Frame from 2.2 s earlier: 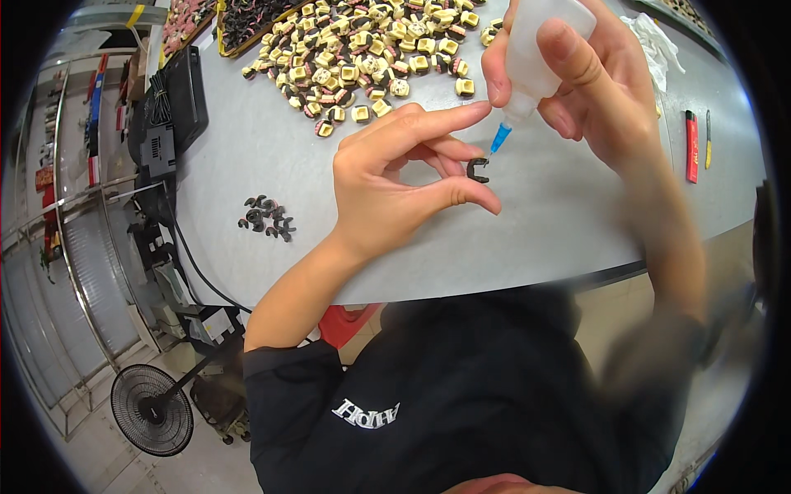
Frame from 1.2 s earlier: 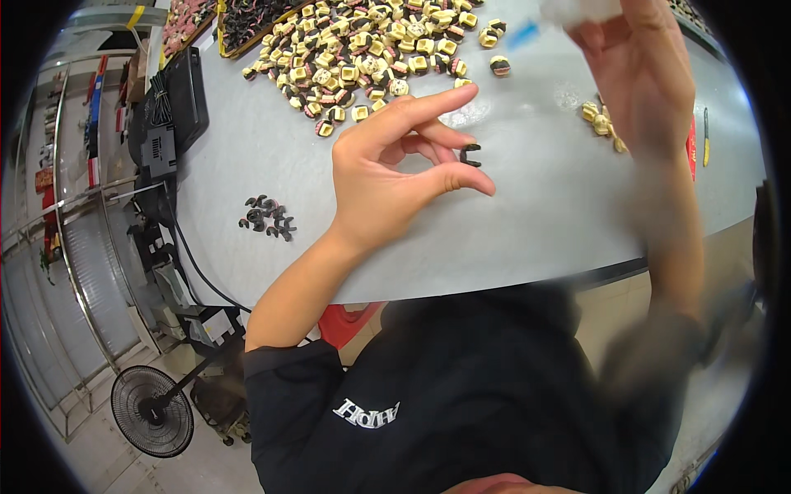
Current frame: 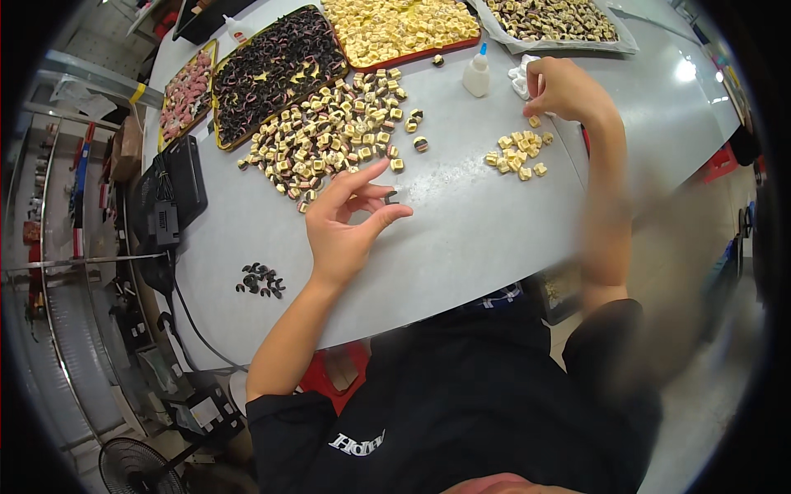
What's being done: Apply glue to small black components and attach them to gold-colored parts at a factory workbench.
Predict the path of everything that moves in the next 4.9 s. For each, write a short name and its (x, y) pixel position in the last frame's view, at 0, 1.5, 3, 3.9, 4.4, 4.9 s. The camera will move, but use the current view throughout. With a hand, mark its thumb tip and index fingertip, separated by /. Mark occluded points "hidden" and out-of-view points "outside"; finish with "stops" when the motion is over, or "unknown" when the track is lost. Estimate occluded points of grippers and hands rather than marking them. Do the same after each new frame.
translucent glue bottle with blue nozzle: (477, 77) (477, 77) hidden (473, 68) (436, 87) (423, 119)
small pale gold part: (534, 121) (388, 194) hidden hidden hidden hidden
small black C-shaped component: hidden hidden (242, 285) (325, 175) (378, 196) (390, 211)
left hand: (402, 208)/(385, 162) (400, 207)/(371, 171) (241, 288)/(235, 274) (318, 184)/(316, 168) (371, 205)/(379, 184) (384, 222)/(390, 199)
right hand: (532, 112)/(543, 99) (390, 195)/(374, 169) (453, 63)/(457, 52) (456, 70)/(465, 47) (420, 95)/(416, 76) (429, 89)/(412, 104)

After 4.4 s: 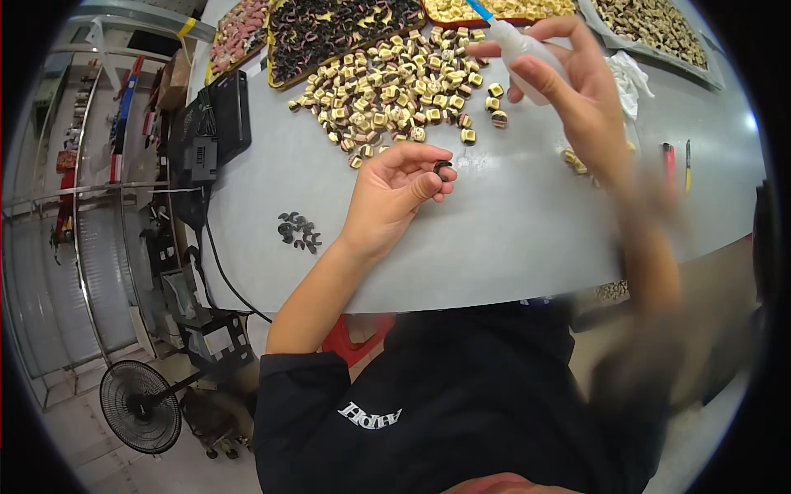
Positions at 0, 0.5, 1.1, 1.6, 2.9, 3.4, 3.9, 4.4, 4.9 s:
translucent glue bottle with blue nozzle: (529, 62) (509, 95) (502, 109) (508, 110) (512, 109) (540, 81) (558, 63) stops
small black C-shaped component: (441, 168) (452, 189) (455, 194) (455, 193) (458, 191) (457, 179) (453, 173) (456, 175) (443, 165)
small pale gold part: hidden hidden hidden hidden hidden hidden hidden (606, 83) (467, 161)
left hand: (432, 176)/(444, 154) (443, 199)/(454, 174) (445, 207)/(458, 181) (446, 205)/(458, 181) (452, 204)/(464, 181) (447, 190)/(465, 172) (440, 181)/(458, 166) (453, 189)/(462, 168) (450, 183)/(441, 153)
right hand: (511, 66)/(507, 43) (527, 62)/(500, 74) (507, 79)/(490, 84) (510, 81)/(500, 83) (507, 84)/(508, 83) (571, 5)/outside (599, 89)/(612, 74) (607, 100)/(610, 98) (476, 173)/(486, 146)

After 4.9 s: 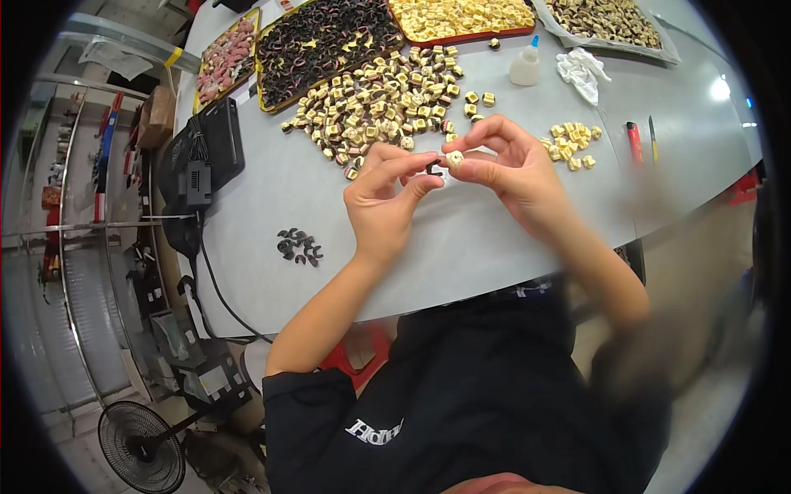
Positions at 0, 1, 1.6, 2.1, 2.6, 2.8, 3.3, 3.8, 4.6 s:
small black C-shaped component: (434, 167) (457, 147) (488, 133) (477, 175) (464, 216) (458, 196) (437, 136) stops
small pale gold part: (455, 159) (462, 151) (494, 137) (473, 200) (471, 218) (465, 198) (441, 134) stops
small black C-shaped component: hidden hidden hidden hidden hidden hidden hidden (288, 235) (356, 172)
left hand: (442, 181)/(432, 154) (446, 185)/(450, 134) (436, 185)/(438, 153) (457, 209)/(459, 182) (461, 219)/(474, 204) (453, 204)/(468, 183) (275, 230)/(269, 211) (293, 241)/(283, 235) (355, 188)/(348, 170)
right hand: (466, 166)/(471, 142) (474, 163)/(454, 135) (504, 142)/(481, 116) (473, 203)/(465, 126) (470, 225)/(479, 161) (466, 209)/(473, 158) (476, 153)/(471, 140) (483, 162)/(470, 146) (536, 90)/(555, 61)

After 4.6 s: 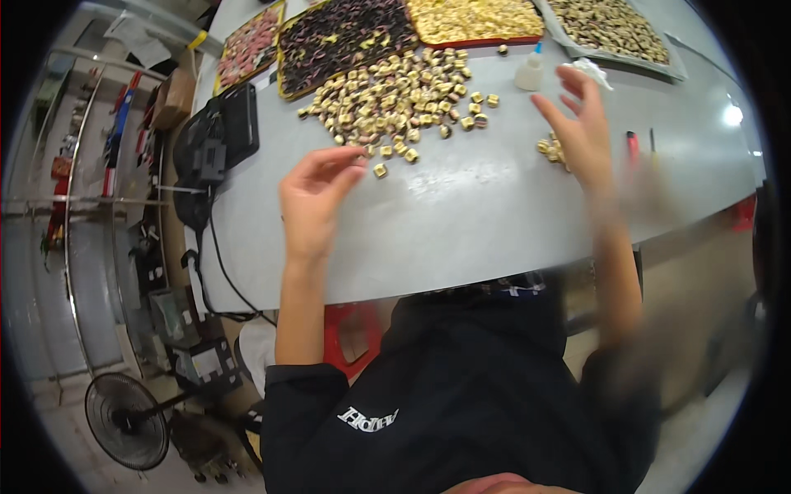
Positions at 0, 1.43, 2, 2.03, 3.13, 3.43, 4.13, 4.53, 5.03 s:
translucent glue bottle with blue nozzle: (530, 73) (513, 106) (517, 107) (516, 108) (548, 66) (537, 60) (534, 76) stops
small black C-shaped component: (363, 158) (470, 178) (472, 178) (471, 178) (469, 168) (461, 166) (467, 154) (462, 152) (450, 151)
small pale gold part: hidden hidden hidden hidden hidden hidden (540, 144) (487, 141) (459, 151)
left hand: (361, 173)/(356, 156) (475, 195)/(464, 158) (477, 196)/(467, 160) (476, 196)/(467, 160) (475, 186)/(464, 149) (466, 181)/(456, 150) (468, 167)/(462, 142) (463, 164)/(459, 145) (447, 159)/(450, 145)
right hand: (539, 94)/(559, 68) (511, 77)/(505, 93) (514, 78)/(510, 88) (511, 77)/(512, 88) (552, 51)/(544, 55) (532, 73)/(544, 54) (540, 151)/(552, 131) (499, 150)/(498, 132) (472, 166)/(474, 151)

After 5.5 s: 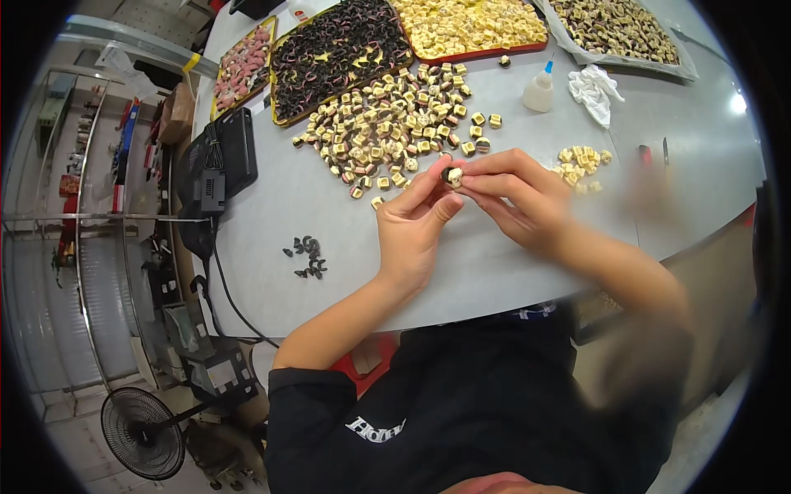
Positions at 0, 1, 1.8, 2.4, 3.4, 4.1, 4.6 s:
translucent glue bottle with blue nozzle: (539, 91) (539, 91) (539, 91) (539, 91) (532, 78) (567, 96) (520, 145)
small black C-shaped component: (447, 175) (466, 212) (474, 214) hidden hidden hidden hidden
small pale gold part: (455, 178) (459, 211) (467, 211) hidden hidden hidden hidden
small black C-shaped component: hidden hidden hidden hidden hidden (485, 199) (487, 220)
left hand: (456, 192)/(450, 158) (457, 218)/(475, 201) (449, 214)/(479, 210) (365, 130)/(355, 107) (297, 215)/(294, 210) (485, 211)/(482, 160) (487, 231)/(491, 168)
right hand: (473, 192)/(470, 181) (472, 220)/(460, 195) (479, 222)/(462, 196) (554, 84)/(599, 52) (538, 76)/(524, 55) (581, 81)/(550, 75) (539, 127)/(514, 131)

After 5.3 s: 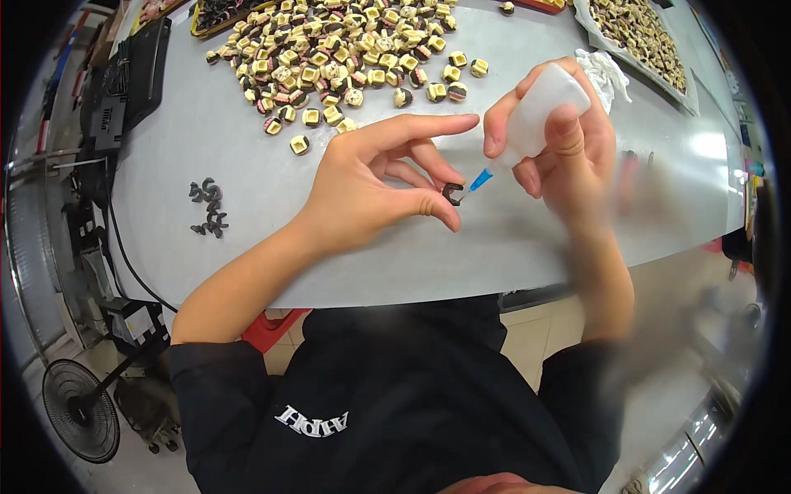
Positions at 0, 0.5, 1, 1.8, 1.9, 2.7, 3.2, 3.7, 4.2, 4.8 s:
translucent glue bottle with blue nozzle: (539, 116) (538, 114) (530, 116) (555, 54) (557, 60) stops
small black C-shaped component: (451, 193) (452, 192) (455, 194) (446, 163) (446, 163) (448, 164) (418, 142) (425, 157) (443, 181) (451, 166)
small pale gold part: hidden hidden hidden hidden hidden (547, 132) (483, 129) (453, 147) (459, 179) (462, 170)
left hand: (446, 207)/(469, 126) (458, 218)/(463, 118) (460, 222)/(468, 124) (450, 183)/(456, 103) (452, 183)/(456, 106) (453, 186)/(458, 110) (432, 167)/(410, 92) (436, 180)/(420, 113) (443, 200)/(440, 146) (438, 180)/(449, 140)
right hand: (572, 101)/(529, 93) (574, 103)/(535, 89) (591, 112)/(528, 84) (546, 51)/(578, 43) (556, 51)/(591, 48) (550, 139)/(549, 116) (494, 146)/(489, 116) (458, 151)/(434, 120) (469, 178)/(441, 116) (467, 173)/(449, 109)

